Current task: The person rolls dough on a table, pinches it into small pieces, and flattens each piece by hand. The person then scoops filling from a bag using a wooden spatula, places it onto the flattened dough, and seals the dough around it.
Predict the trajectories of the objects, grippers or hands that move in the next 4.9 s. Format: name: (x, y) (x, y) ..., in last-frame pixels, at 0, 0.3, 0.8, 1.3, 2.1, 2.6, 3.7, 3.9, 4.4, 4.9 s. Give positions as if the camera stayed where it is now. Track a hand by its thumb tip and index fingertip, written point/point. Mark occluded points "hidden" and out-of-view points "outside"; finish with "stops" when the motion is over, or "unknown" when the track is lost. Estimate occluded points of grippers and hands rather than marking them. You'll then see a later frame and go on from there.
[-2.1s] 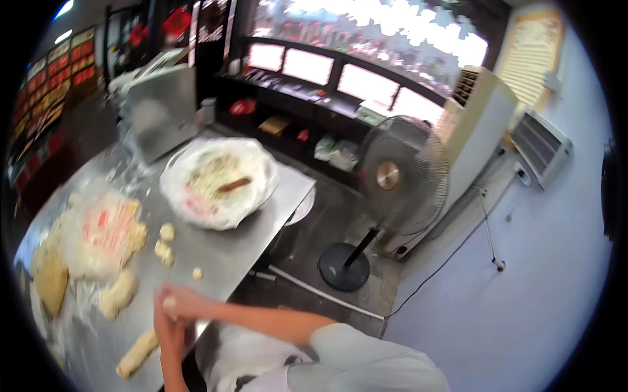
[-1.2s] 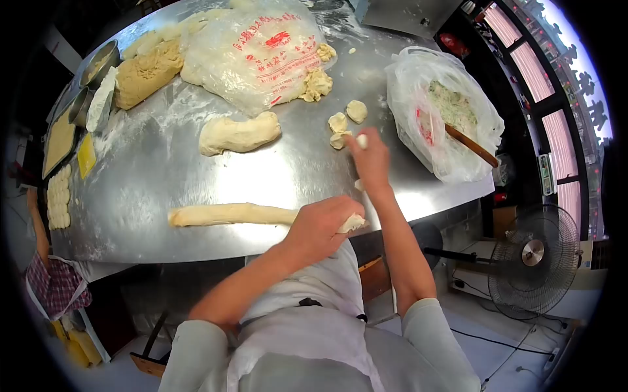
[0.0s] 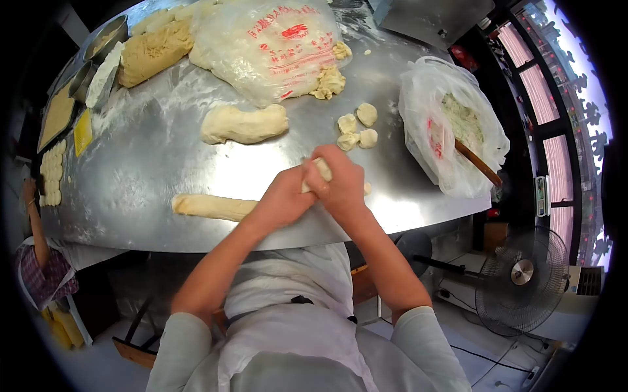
long dough log: (235, 209) (235, 205) (233, 204) (232, 205) (248, 210) stops
small dough piece: (320, 171) (369, 95) (347, 99) stops
small dough piece: hidden hidden hidden (302, 176) (331, 109) stops
left hand: (315, 189)/(316, 181) (308, 175)/(307, 156) (270, 154)/(276, 140) (302, 195)/(306, 184) (313, 206)/(298, 170) (152, 161)/(132, 151) (98, 79)/(94, 79) (96, 77)/(97, 82) (220, 145)/(232, 139) (238, 229)/(230, 200)
right hand: (304, 163)/(316, 153) (349, 90)/(360, 88) (280, 177)/(287, 155) (284, 182)/(294, 162) (331, 102)/(337, 85) (346, 202)/(343, 195) (336, 199)/(335, 194) (337, 201)/(336, 195) (334, 198)/(333, 191) (280, 227)/(284, 198)

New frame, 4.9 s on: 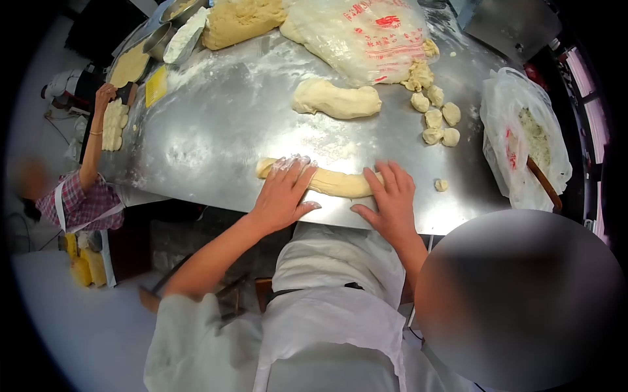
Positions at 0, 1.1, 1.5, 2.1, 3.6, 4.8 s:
long dough log: (329, 182) (307, 171) (305, 172) (334, 181) (324, 174) (341, 177)
small dough piece: hidden hidden hidden hidden (428, 107) (405, 104)
left hand: (315, 199)/(314, 168) (388, 192)/(400, 152) (395, 194)/(400, 164) (394, 206)/(403, 199) (384, 171)/(384, 158) (407, 191)/(410, 183)
right hand: (359, 205)/(370, 175) (384, 176)/(393, 160) (380, 172)/(392, 156) (408, 135)/(417, 139) (413, 102)/(424, 100) (417, 133)/(426, 134)

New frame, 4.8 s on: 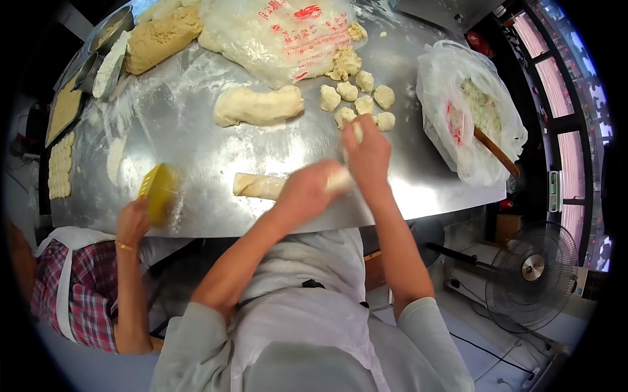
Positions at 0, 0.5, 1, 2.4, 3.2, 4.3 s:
long dough log: (273, 187) (295, 172) (275, 189) (288, 187) (302, 167) (323, 200)
small dough piece: (357, 130) (404, 112) stops
small dough piece: hidden hidden (334, 170) (400, 136) stops
small dough piece: hidden hidden hidden (333, 172) (378, 138) hidden
left hand: (340, 190)/(343, 182) (297, 143)/(304, 133) (335, 194)/(337, 168) (337, 194)/(339, 164) (318, 149)/(322, 138) (330, 200)/(330, 184)
right hand: (344, 128)/(355, 126) (382, 135)/(395, 118) (320, 181)/(335, 163) (319, 181)/(332, 161) (382, 138)/(390, 127) (334, 121)/(349, 122)

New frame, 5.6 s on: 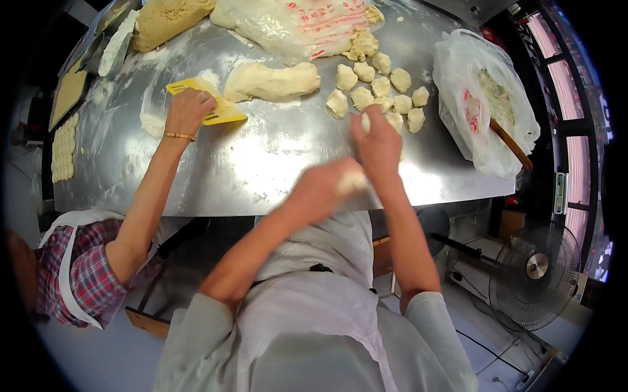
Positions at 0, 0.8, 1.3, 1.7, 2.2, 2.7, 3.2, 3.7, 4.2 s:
long dough log: (350, 182) (352, 167) (371, 179) (383, 179) (366, 175) (356, 177) (335, 171) (330, 178) (338, 174)
small dough piece: hidden hidden (382, 175) (440, 143) (409, 138) stops
small dough piece: hidden hidden hidden hidden hidden (362, 175) (391, 139) stops
left hand: (356, 185)/(355, 172) (363, 179)/(347, 130) (378, 198)/(383, 185) (386, 193)/(396, 171) (363, 180)/(366, 133) (359, 195)/(359, 179) (348, 184)/(348, 160) (342, 190)/(331, 145) (335, 187)/(330, 190)
right hand: (353, 120)/(364, 118) (350, 160)/(359, 148) (373, 172)/(382, 165) (422, 132)/(429, 134) (359, 184)/(361, 165) (345, 180)/(360, 168) (382, 136)/(396, 129) (380, 173)/(384, 159) (338, 176)/(343, 164)

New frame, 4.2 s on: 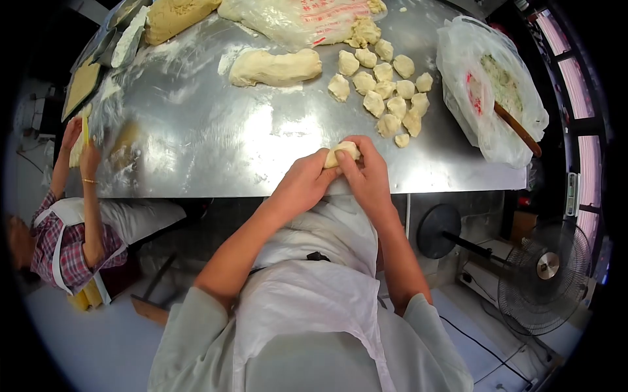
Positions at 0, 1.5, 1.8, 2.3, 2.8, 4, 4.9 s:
long dough log: (339, 155) (294, 131) stops
thick dough log: (275, 68) (275, 68) (278, 73) (265, 39) (263, 90) (235, 85) (241, 86)
small dough piece: (348, 150) hidden hidden (357, 117) stops
left hand: (335, 167)/(330, 171) (296, 142)/(291, 113) (272, 79)/(262, 44) (255, 43)/(249, 34) (240, 64)/(239, 48) (237, 122)/(228, 86) (257, 81)/(248, 56)
right hand: (335, 152)/(342, 142) (311, 98)/(313, 79) (277, 84)/(274, 48) (261, 51)/(273, 36) (253, 76)/(253, 45) (256, 97)/(243, 78) (287, 84)/(282, 60)

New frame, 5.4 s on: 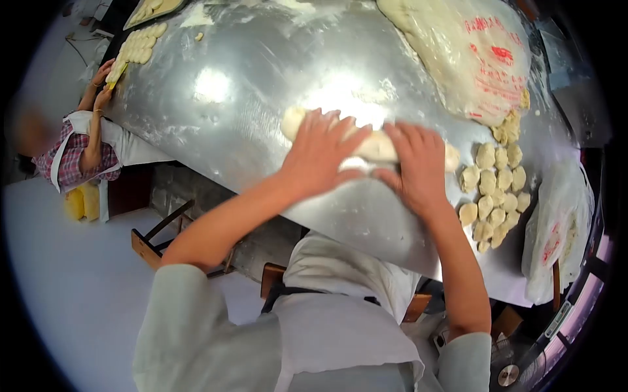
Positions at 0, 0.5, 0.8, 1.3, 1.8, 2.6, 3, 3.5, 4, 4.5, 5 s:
long dough log: (418, 206) (418, 206) (427, 209) (441, 212) (454, 216) hidden hidden hidden hidden hidden hidden
thick dough log: (371, 143) (358, 121) (348, 173) (356, 170) (370, 165) (378, 166) (372, 154) (363, 172) (338, 169) (347, 174) (353, 207)
left hand: (361, 167)/(366, 128) (336, 136)/(331, 110) (310, 206)/(311, 175) (434, 210)/(451, 179) (434, 209)/(449, 188) (433, 200)/(454, 171) (458, 176)/(447, 163) (441, 235)/(456, 212) (288, 219)/(295, 214) (333, 153)/(340, 135) (355, 224)/(367, 196)
right hand: (377, 161)/(389, 118) (379, 137)/(391, 118) (382, 209)/(384, 177) (421, 212)/(434, 207) (454, 222)/(458, 217) (448, 196)/(451, 184) (484, 255)/(491, 253) (483, 256)/(487, 252) (359, 171)/(361, 164) (364, 168)/(366, 151) (369, 229)/(382, 194)

